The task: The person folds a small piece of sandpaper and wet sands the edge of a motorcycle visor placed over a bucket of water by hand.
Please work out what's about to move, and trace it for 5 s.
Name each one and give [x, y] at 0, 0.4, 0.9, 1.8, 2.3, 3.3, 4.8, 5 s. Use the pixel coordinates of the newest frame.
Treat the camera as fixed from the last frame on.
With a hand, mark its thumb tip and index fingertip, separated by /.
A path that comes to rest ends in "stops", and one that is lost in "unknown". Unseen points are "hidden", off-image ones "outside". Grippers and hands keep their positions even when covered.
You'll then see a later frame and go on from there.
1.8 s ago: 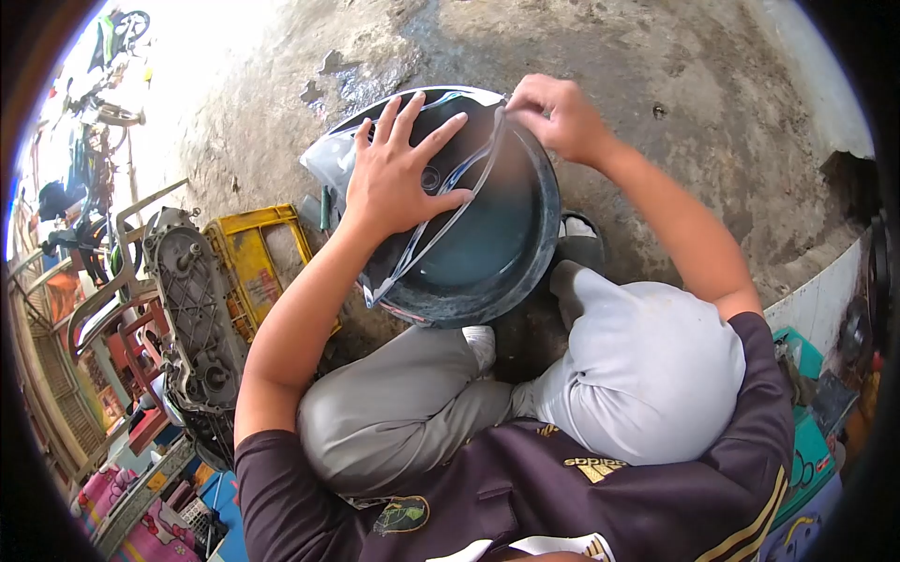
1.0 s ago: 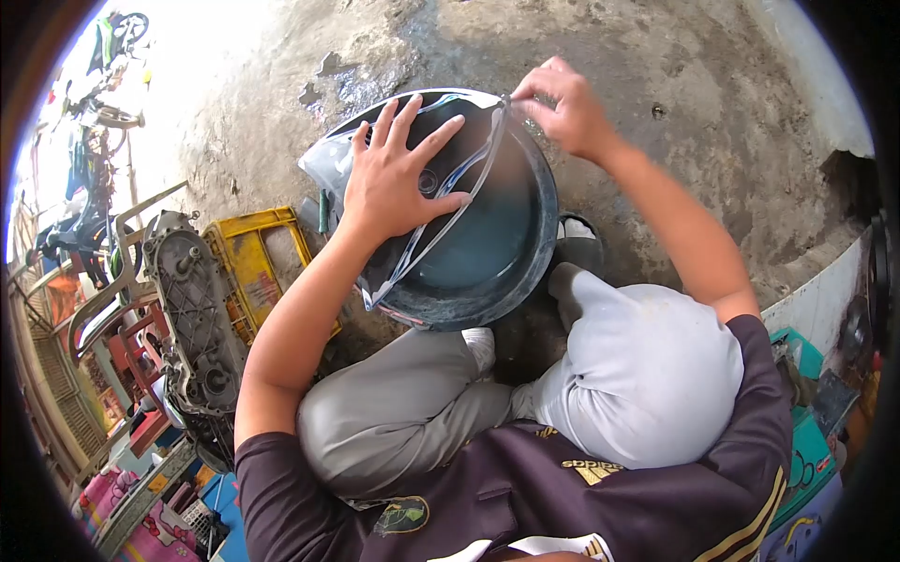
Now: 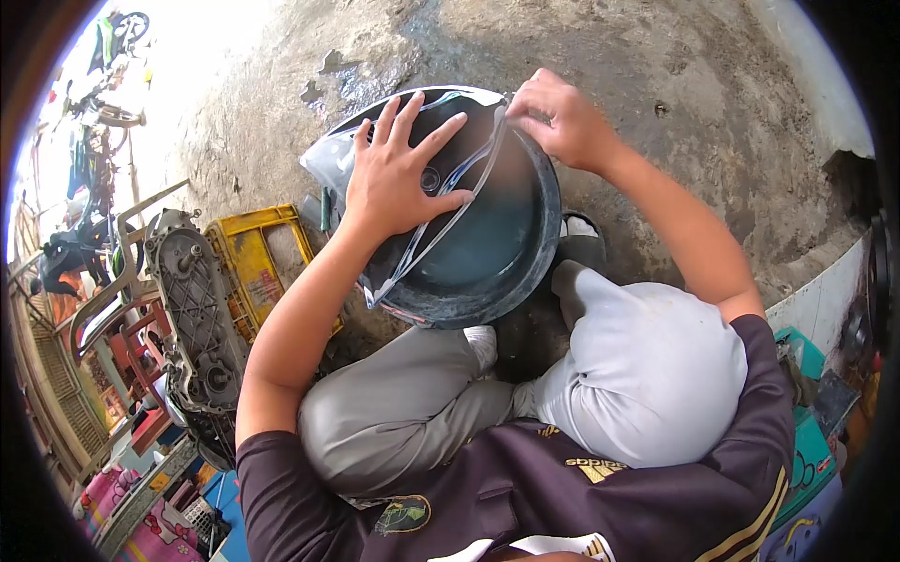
right hand: [515, 119]/[515, 113] [523, 104]/[522, 97] [517, 115]/[515, 108] [513, 111]/[512, 105] [514, 116]/[513, 110] [514, 118]/[511, 112] [512, 114]/[513, 109] [504, 147]/[503, 143]

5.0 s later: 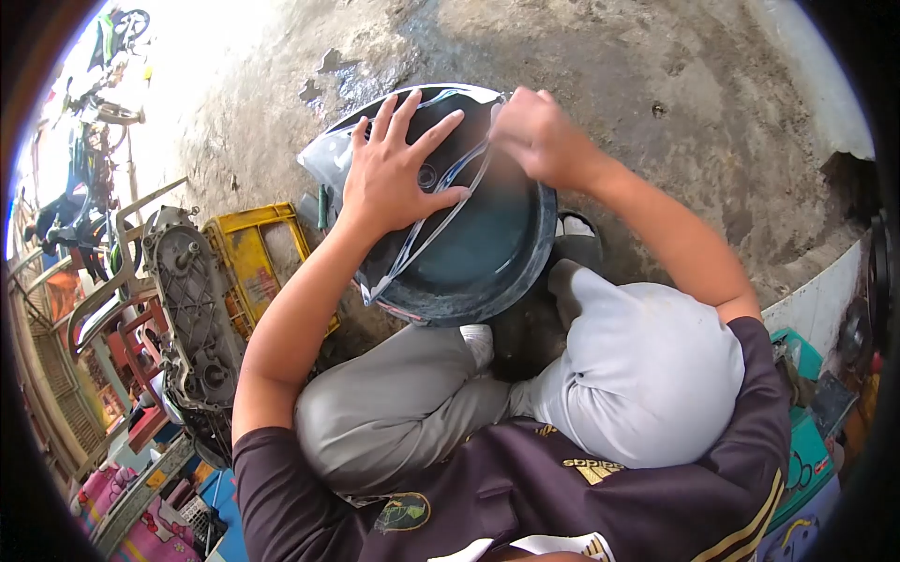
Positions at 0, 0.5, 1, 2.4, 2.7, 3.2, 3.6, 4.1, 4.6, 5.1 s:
black and clear motorcycle visor: [406, 167] [407, 167] [408, 168] [405, 170] [402, 174] [396, 190] stops
small folded piece of sandpaper: [498, 109] [498, 112] [498, 115] [472, 179] hidden hidden hidden hidden [489, 134] [500, 119]
left hand: [459, 189]/[461, 115] [457, 189]/[459, 114] [457, 193]/[460, 118] [456, 188]/[459, 113] [457, 186]/[456, 114] [445, 203]/[453, 126] stops
right hand: [500, 145]/[500, 141] [494, 157]/[494, 155] [502, 134]/[502, 131] [483, 182]/[484, 177] [491, 168]/[491, 164] [492, 162]/[493, 160] [473, 199]/[472, 198] [473, 198]/[473, 194] [491, 139]/[491, 137] [487, 155]/[487, 152]

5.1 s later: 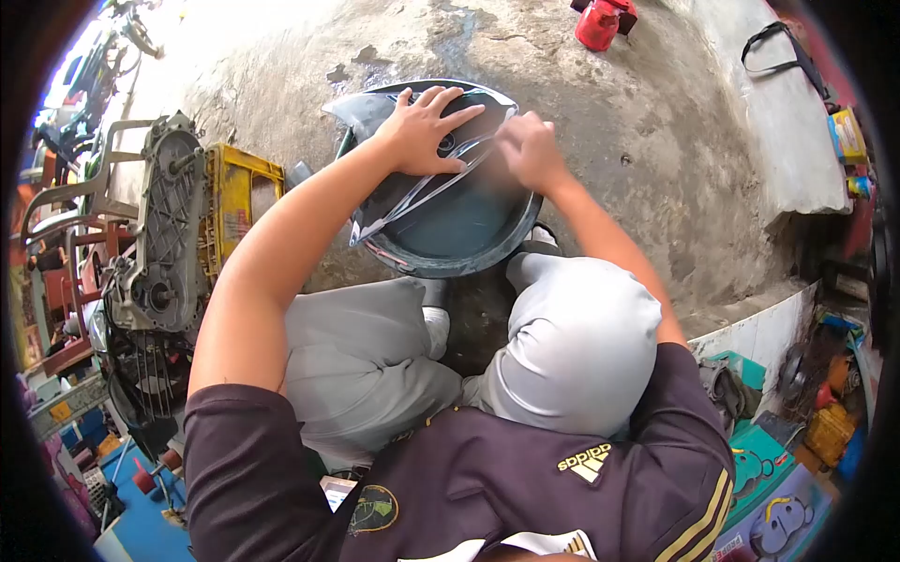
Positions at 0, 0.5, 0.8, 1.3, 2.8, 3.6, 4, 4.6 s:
black and clear motorcycle visor: [422, 145] [419, 147] [416, 144] [401, 160] [424, 162] [399, 196] [403, 195] [411, 170]
small folded piece of sandpaper: [517, 116] [530, 106] [612, 92] [590, 113] [580, 158] [574, 184] [565, 184] [567, 189]
left hand: [458, 165]/[484, 107] [452, 186]/[481, 109] [444, 187]/[474, 119] [397, 177]/[421, 126] [394, 180]/[394, 111] [408, 201]/[396, 135] [403, 200]/[398, 140] [389, 172]/[379, 121]
right hand: [501, 139]/[501, 137] [532, 110]/[535, 108] [615, 101]/[619, 90] [598, 121]/[604, 99] [588, 164]/[592, 159] [583, 192]/[588, 182] [572, 191]/[577, 182] [574, 196]/[581, 184]

